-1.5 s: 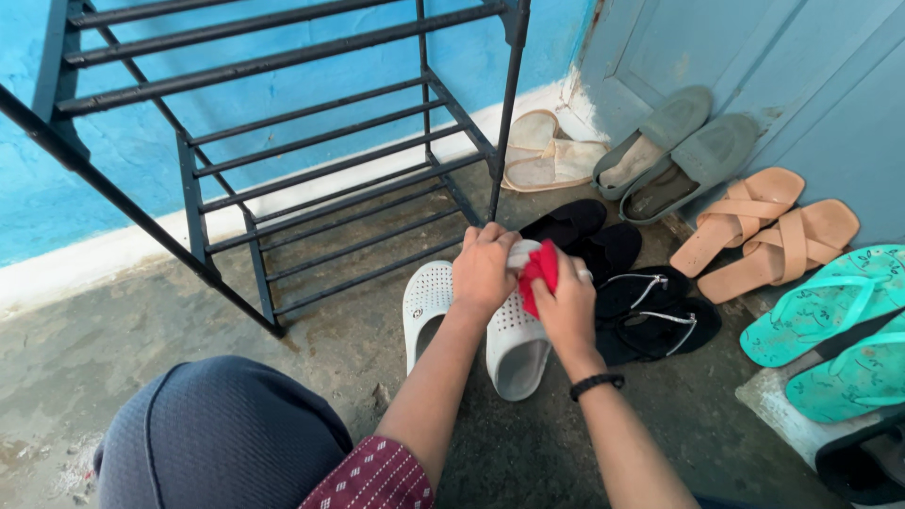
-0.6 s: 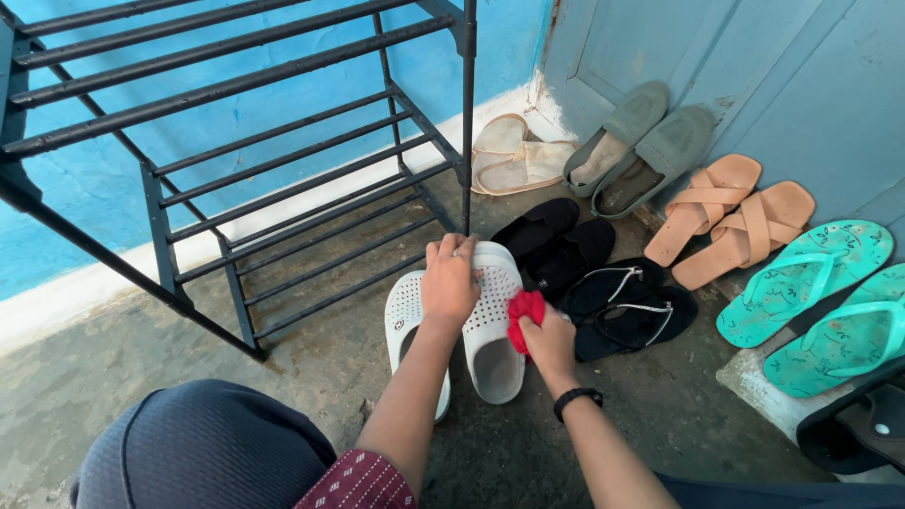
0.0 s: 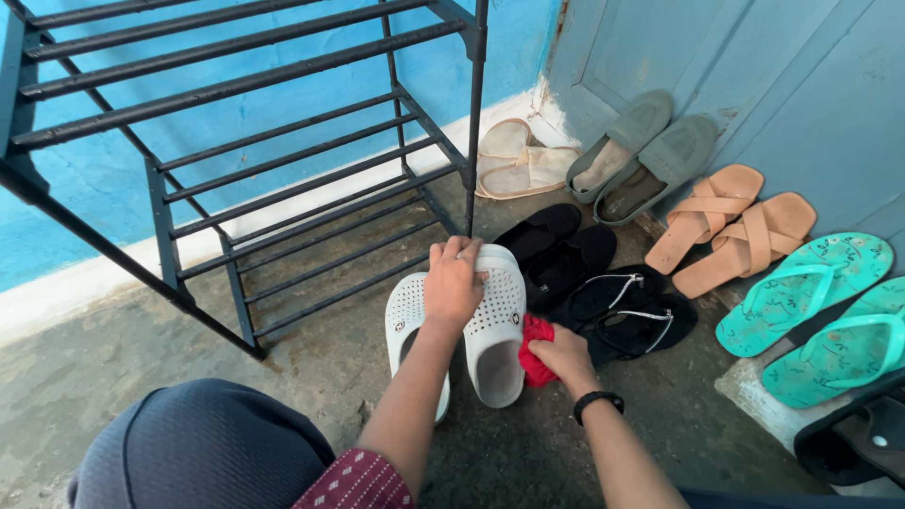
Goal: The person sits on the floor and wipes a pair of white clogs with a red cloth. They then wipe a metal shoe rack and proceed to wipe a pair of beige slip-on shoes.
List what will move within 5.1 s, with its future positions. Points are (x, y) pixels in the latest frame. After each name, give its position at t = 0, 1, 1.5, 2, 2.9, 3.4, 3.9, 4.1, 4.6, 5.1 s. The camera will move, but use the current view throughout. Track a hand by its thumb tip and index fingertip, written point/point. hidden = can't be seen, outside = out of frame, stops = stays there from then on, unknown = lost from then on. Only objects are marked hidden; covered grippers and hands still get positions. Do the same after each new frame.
white perforated clog (left foot): (413, 339) (417, 339) (427, 355) (431, 364) (418, 373) stops
white perforated clog (right foot): (495, 325) (477, 326) (477, 326) (477, 326) (486, 340) (493, 351) (474, 297) (432, 272) (478, 317) (464, 302)
red cloth: (536, 351) (513, 398) (463, 312) (434, 339) (502, 294) (487, 312) (486, 267) (481, 290) (487, 262) (488, 343)
left hand: (480, 279)/(480, 241) (452, 342)/(437, 346) (454, 356)/(438, 355) (425, 358)/(422, 359) (490, 345)/(482, 335) (479, 352)/(479, 353) (454, 304)/(448, 305) (413, 281)/(410, 282) (460, 305)/(458, 308) (467, 307)/(459, 302)
right hand: (532, 346)/(543, 337) (510, 394)/(505, 381) (473, 305)/(465, 283) (433, 344)/(429, 333) (509, 290)/(511, 267) (492, 319)/(479, 292) (495, 277)/(483, 248) (496, 301)/(491, 271) (499, 286)/(482, 255) (488, 365)/(482, 336)

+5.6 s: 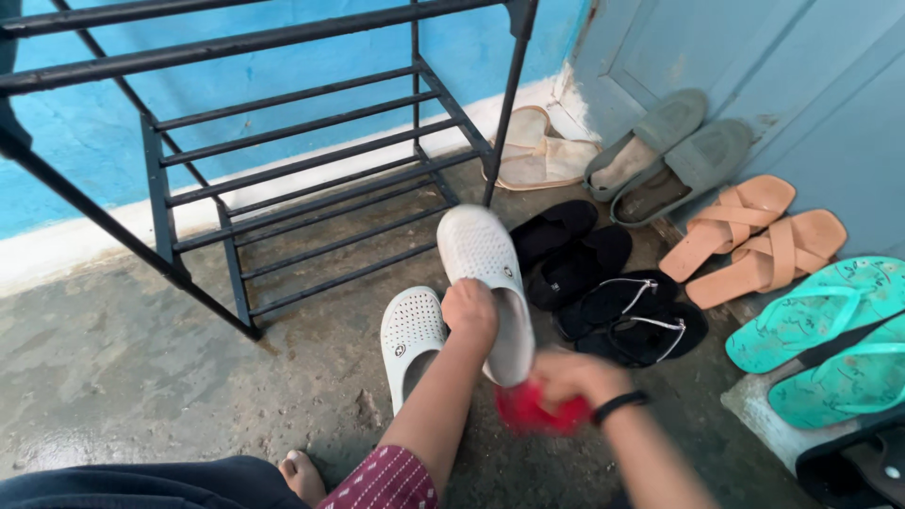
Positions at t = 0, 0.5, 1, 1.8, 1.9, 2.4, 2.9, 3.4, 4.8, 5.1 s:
white perforated clog (left foot): (414, 365) (414, 365) (424, 365) (422, 368) (419, 363) (386, 316) (403, 325) (443, 318) (409, 350) (410, 351)
white perforated clog (right foot): (486, 291) (516, 334) (494, 345) stops
red cloth: (537, 407) (553, 270) (502, 291) (436, 338) (431, 317) (475, 341) (464, 251) (445, 336) (424, 365) (430, 375)
left hand: (480, 292)/(477, 296) (506, 330)/(505, 334) (425, 340)/(413, 327) (416, 355)/(406, 344) (405, 352)/(398, 344) (374, 310)/(362, 304) (399, 310)/(396, 302) (406, 302)/(398, 303) (405, 351)/(397, 338) (406, 352)/(392, 349)
right hand: (547, 396)/(539, 388) (566, 270)/(558, 260) (515, 284)/(506, 266) (432, 329)/(431, 324) (451, 304)/(440, 286) (482, 339)/(462, 324) (470, 256)/(468, 242) (396, 379)/(391, 365) (427, 394)/(415, 372) (432, 404)/(425, 391)

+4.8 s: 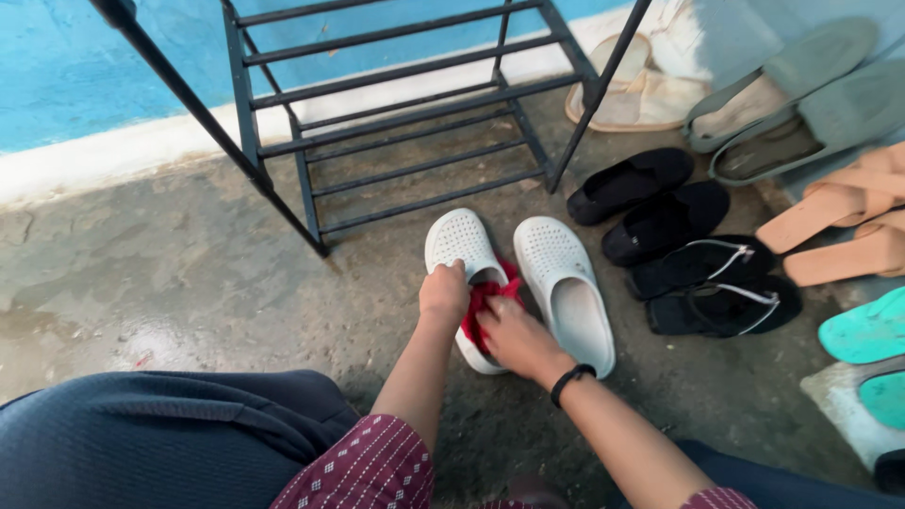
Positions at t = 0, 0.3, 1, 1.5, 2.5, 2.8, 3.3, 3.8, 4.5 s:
white perforated clog (left foot): (470, 287) (469, 288) (466, 286) (470, 283) (500, 313) stops
red cloth: (485, 304) (489, 316) (488, 292) (489, 334) (551, 275) (548, 273) (583, 233) (568, 251) (563, 350)
left hand: (464, 287)/(458, 273) (464, 288)/(450, 283) (458, 283)/(453, 280) (465, 283)/(450, 280) (496, 308)/(475, 271) (495, 295)/(488, 283) (504, 294)/(519, 265) (527, 292)/(526, 296) (538, 286)/(559, 284)
right hand: (484, 334)/(475, 310) (488, 344)/(481, 330) (497, 317)/(484, 285) (498, 338)/(488, 322) (567, 247)/(556, 239) (503, 282)/(493, 255) (604, 227)/(600, 202) (581, 283)/(558, 250) (569, 346)/(557, 321)

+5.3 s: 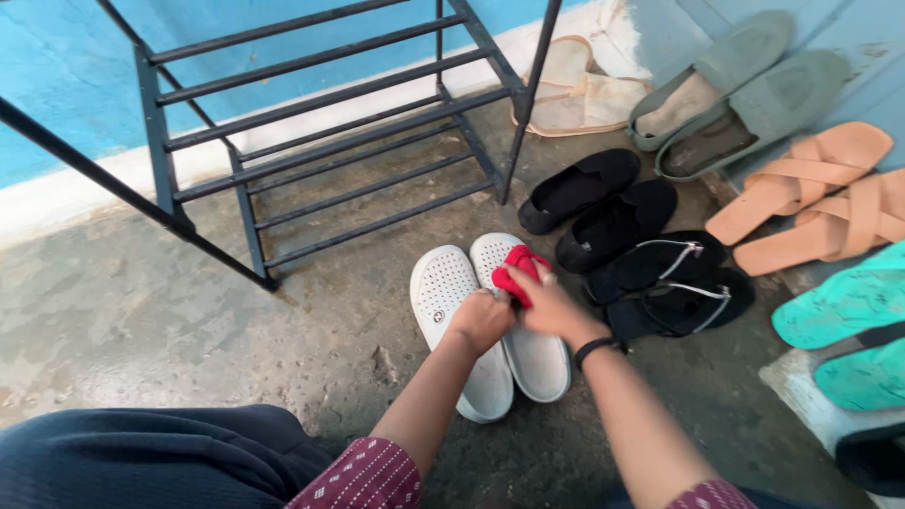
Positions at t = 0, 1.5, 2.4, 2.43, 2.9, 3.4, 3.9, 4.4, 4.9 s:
white perforated clog (left foot): (458, 334) (471, 321) (369, 254) (367, 246) (409, 265) (424, 259) (432, 295) (435, 320) (453, 323)
white perforated clog (right foot): (522, 318) (535, 312) (447, 270) (446, 261) (455, 232) (461, 230) (513, 305) (510, 314) (521, 336)
red cloth: (518, 273) (541, 270) (519, 290) (534, 292) (592, 176) (506, 192) (506, 175) (553, 278) (527, 256)
left hand: (496, 318)/(493, 318) (532, 339)/(501, 348) (418, 267)/(391, 253) (416, 261)/(390, 250) (387, 228)/(409, 210) (414, 240)/(435, 224) (484, 292)/(461, 287) (483, 301)/(458, 300) (485, 319)/(474, 308)
right hand: (518, 308)/(506, 262) (530, 290)/(541, 265) (519, 283)/(501, 262) (523, 281)/(506, 259) (640, 151)/(623, 121) (517, 186)/(494, 138) (531, 203)/(506, 166) (567, 277)/(547, 247) (540, 234)/(530, 216)

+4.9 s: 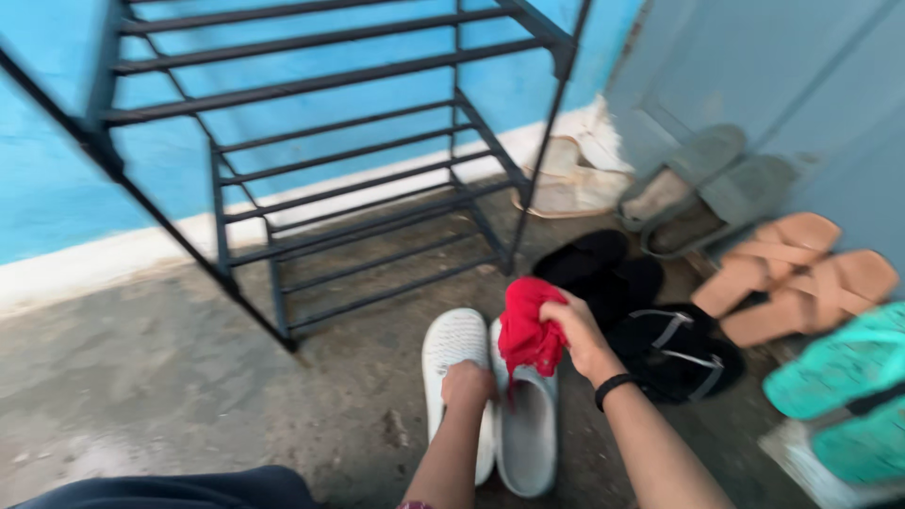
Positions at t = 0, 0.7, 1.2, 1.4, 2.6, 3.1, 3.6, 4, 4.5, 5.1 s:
white perforated clog (right foot): (525, 406) (515, 357) stops
red cloth: (529, 327) (425, 291) (447, 284) (476, 259) (356, 297) (479, 247) (457, 233) (330, 267) (393, 259) (397, 218)
left hand: (489, 389)/(478, 378) (401, 298)/(402, 301) (450, 285)/(438, 273) (464, 262)/(466, 249) (362, 306)/(355, 300) (471, 254)/(472, 243) (378, 287)/(368, 269) (289, 291)/(278, 275) (298, 303)/(282, 286) (310, 263)/(295, 251)
right hand: (540, 307)/(531, 291) (433, 295)/(435, 279) (470, 280)/(461, 273) (486, 267)/(476, 247) (391, 312)/(371, 298) (474, 248)/(475, 238) (458, 232)/(463, 215) (316, 278)/(310, 267) (400, 266)/(383, 254) (380, 220)/(378, 217)

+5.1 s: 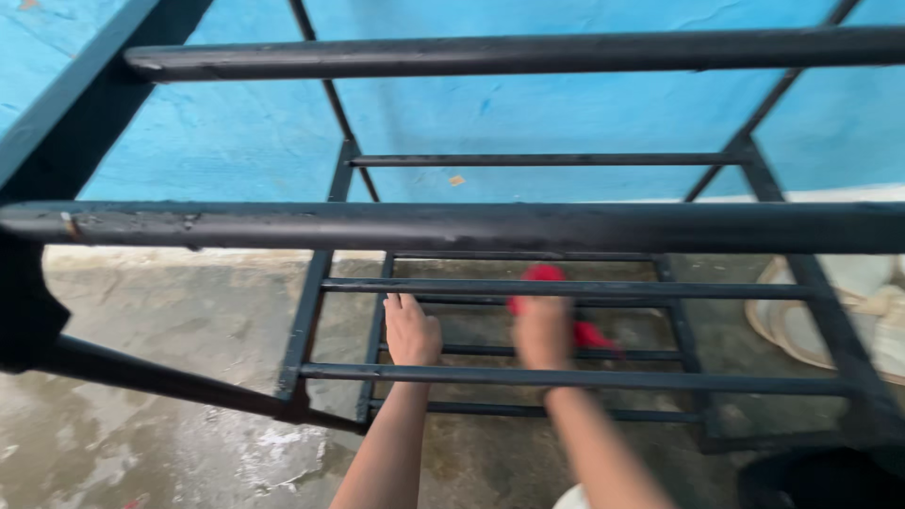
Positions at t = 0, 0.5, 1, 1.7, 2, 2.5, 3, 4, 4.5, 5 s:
white perforated clog (left foot): (571, 499) (571, 499) (571, 499) (571, 499) (571, 499) (571, 499) (571, 499) outside outside outside
red cloth: (549, 301) hidden hidden (530, 433) (689, 299) (619, 387) outside outside outside outside
left hand: (418, 319)/(407, 294) (383, 318)/(378, 302) (356, 298)/(355, 291) (491, 378)/(487, 381) (634, 360)/(625, 335) (560, 386)/(546, 342) outside/(556, 506) outside (517, 505)/(498, 477) outside
right hand: (525, 297)/(524, 289) (583, 269)/(607, 252) (395, 285)/(396, 272) (529, 422)/(507, 402) (687, 309)/(687, 284) (613, 406)/(624, 380) outside outside outside outside

